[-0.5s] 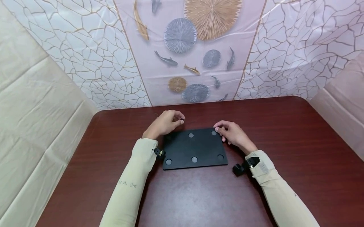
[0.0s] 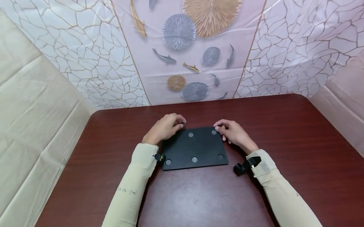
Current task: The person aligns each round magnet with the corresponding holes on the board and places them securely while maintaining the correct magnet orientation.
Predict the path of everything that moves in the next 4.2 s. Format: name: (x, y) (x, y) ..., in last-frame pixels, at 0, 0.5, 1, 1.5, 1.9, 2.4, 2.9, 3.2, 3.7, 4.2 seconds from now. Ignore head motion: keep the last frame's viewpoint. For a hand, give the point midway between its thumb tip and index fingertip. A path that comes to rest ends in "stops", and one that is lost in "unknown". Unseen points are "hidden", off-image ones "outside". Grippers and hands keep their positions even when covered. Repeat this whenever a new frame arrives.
round gray magnet: (184, 124) (186, 125) (190, 128) (193, 131) (196, 134) (199, 137) (203, 139) (204, 143) (211, 148) (214, 151)
left hand: (188, 124) (190, 125) (194, 128) (197, 132) (200, 135) (204, 138) (207, 141) (209, 143) (214, 149) (217, 153)

